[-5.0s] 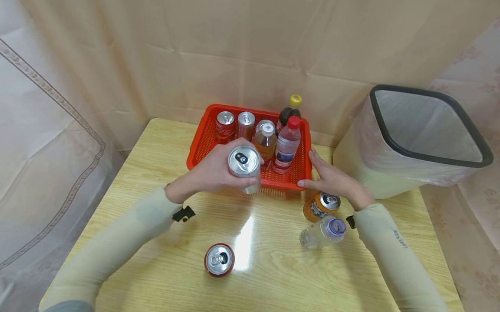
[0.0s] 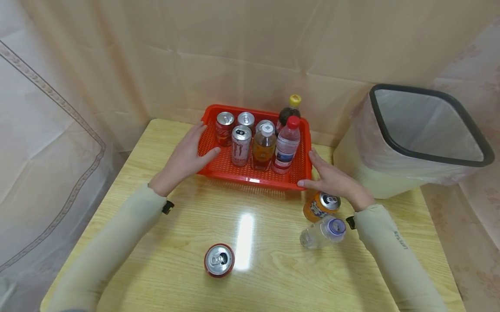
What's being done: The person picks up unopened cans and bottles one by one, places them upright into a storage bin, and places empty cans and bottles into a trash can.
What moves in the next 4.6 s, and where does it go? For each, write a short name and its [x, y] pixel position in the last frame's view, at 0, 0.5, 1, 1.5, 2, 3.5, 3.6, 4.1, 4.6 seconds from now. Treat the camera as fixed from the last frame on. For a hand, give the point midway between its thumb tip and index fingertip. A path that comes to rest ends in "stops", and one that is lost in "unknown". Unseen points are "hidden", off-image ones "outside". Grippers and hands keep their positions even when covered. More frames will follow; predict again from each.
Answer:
clear bottle with purple cap: [322, 233] [322, 233] [322, 233] [322, 233] [322, 233] [464, 122] [459, 112] [415, 114] hidden
left hand: [215, 137] [207, 152] [207, 153] [205, 154] [203, 156] unknown
right hand: [304, 166] [304, 166] [326, 160] [350, 181] [323, 219] outside [496, 85] [408, 105] [422, 100]

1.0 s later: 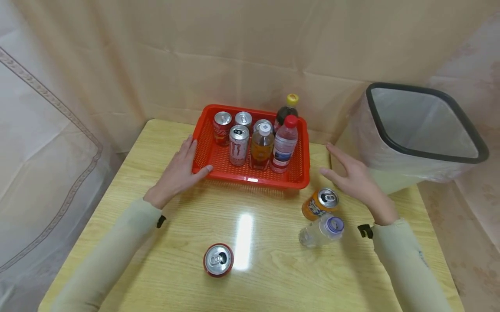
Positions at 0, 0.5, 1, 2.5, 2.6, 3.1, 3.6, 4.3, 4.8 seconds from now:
clear bottle with purple cap: [321, 231] [321, 231] [321, 231] [459, 120] [454, 110] [411, 112] hidden hidden hidden
right hand: [324, 158] [348, 180] [321, 218] outside [490, 83] [404, 103] [417, 98] [464, 130] [464, 135]

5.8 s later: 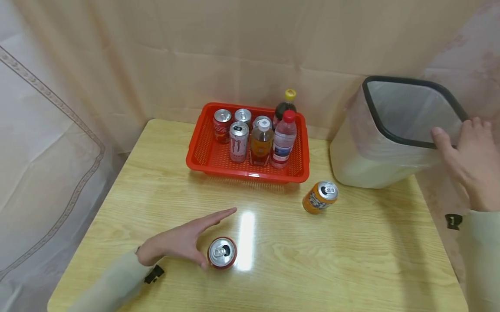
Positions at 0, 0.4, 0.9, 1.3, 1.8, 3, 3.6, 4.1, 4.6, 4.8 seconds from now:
opened red soda can: [222, 253] [222, 253] [226, 239] [237, 221] [272, 187] [388, 121] [421, 106] [396, 129] hidden hidden
left hand: [222, 236] [230, 252] [237, 243] [249, 223] [286, 189] [404, 122] [432, 104] [406, 109] [376, 132] [351, 145]

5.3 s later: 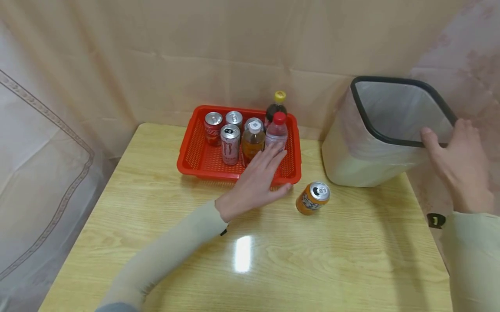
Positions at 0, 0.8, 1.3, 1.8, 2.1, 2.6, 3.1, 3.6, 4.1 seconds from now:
orange Fanta can: [312, 198] [312, 198] [312, 198] [312, 198] [312, 198] [314, 197] [334, 188] [385, 167] [424, 147]
left hand: [289, 168] [247, 176] [221, 170] [213, 172] [208, 172] [205, 174] stops
right hand: [446, 127] [442, 132] [427, 151] [346, 184] [321, 189] [316, 191] [337, 183] [391, 158] [436, 137]

